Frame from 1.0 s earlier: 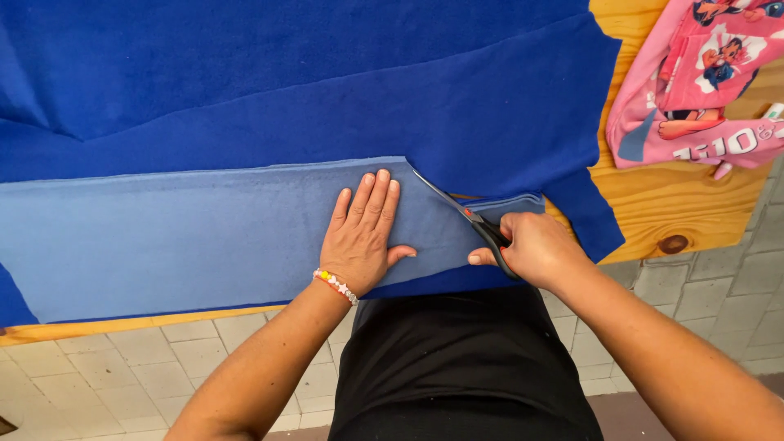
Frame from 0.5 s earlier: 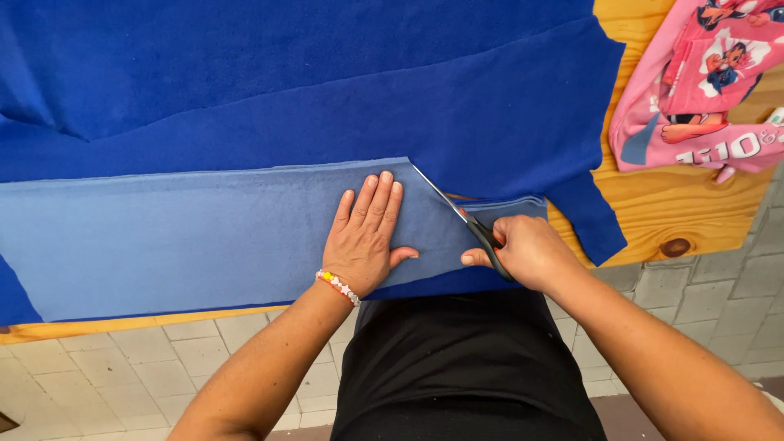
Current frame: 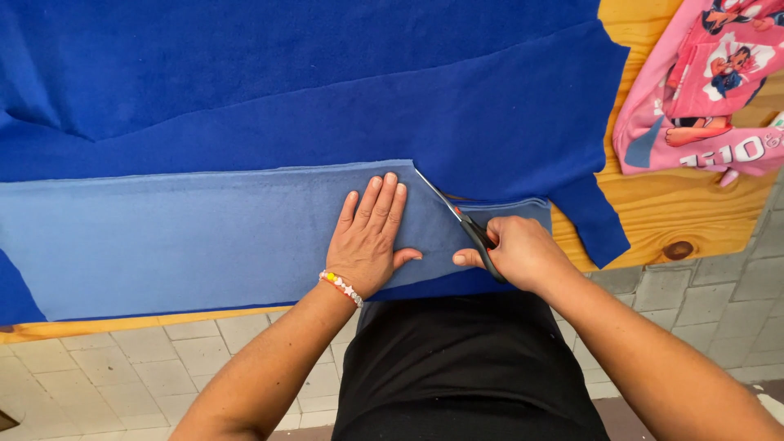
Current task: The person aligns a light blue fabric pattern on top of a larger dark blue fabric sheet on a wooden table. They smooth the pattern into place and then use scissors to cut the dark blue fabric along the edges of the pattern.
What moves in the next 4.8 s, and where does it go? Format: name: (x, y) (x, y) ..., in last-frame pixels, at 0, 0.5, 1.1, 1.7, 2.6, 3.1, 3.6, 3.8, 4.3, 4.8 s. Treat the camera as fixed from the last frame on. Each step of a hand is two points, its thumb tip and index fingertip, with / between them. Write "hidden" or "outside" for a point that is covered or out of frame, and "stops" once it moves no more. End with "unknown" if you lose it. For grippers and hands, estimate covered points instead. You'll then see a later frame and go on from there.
black-handled scissors: (463, 219) (455, 214) (443, 206) (434, 199) (458, 195) (454, 161) (452, 160) (450, 159) stops
left hand: (422, 259)/(404, 188) (422, 259)/(404, 189) (422, 259)/(404, 188) (421, 258)/(403, 189) (423, 262)/(400, 185) (428, 254)/(402, 185) (430, 247)/(405, 187) stops
right hand: (453, 258)/(495, 259) (446, 252)/(485, 257) (431, 247)/(471, 251) (420, 237)/(461, 246) (460, 243)/(499, 230) (476, 203)/(510, 169) (476, 206)/(509, 163) (473, 204)/(508, 162) (471, 196)/(510, 157) (471, 198)/(503, 156)

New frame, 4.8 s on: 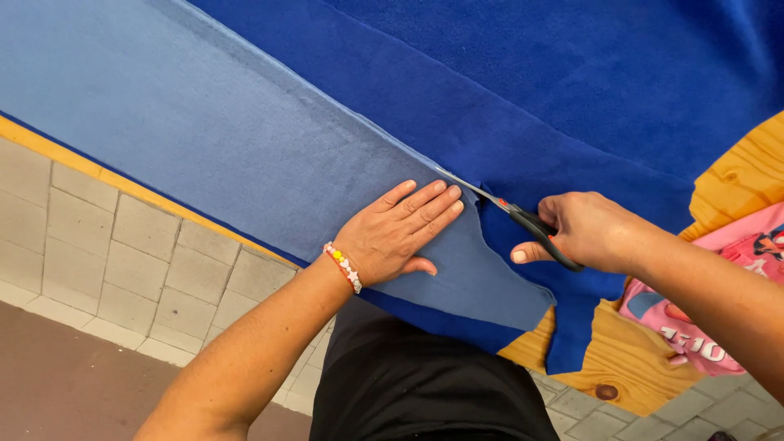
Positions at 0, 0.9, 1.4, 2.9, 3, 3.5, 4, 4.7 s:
black-handled scissors: (510, 207) (497, 200) (486, 195) (432, 166) (426, 160) (413, 151) (400, 144) (386, 134)
left hand: (442, 274)/(461, 206) (437, 275)/(460, 208) (364, 235)/(349, 145) (363, 233)/(349, 142) (363, 233)/(348, 143) (363, 233)/(348, 143) (357, 230)/(345, 142) (287, 189)/(248, 87)
right hand: (508, 257)/(557, 241) (497, 248)/(550, 230) (486, 244)/(542, 226) (422, 218)/(482, 198) (416, 213)/(476, 195) (405, 200)/(465, 184) (396, 189)/(438, 178) (376, 182)/(436, 163)

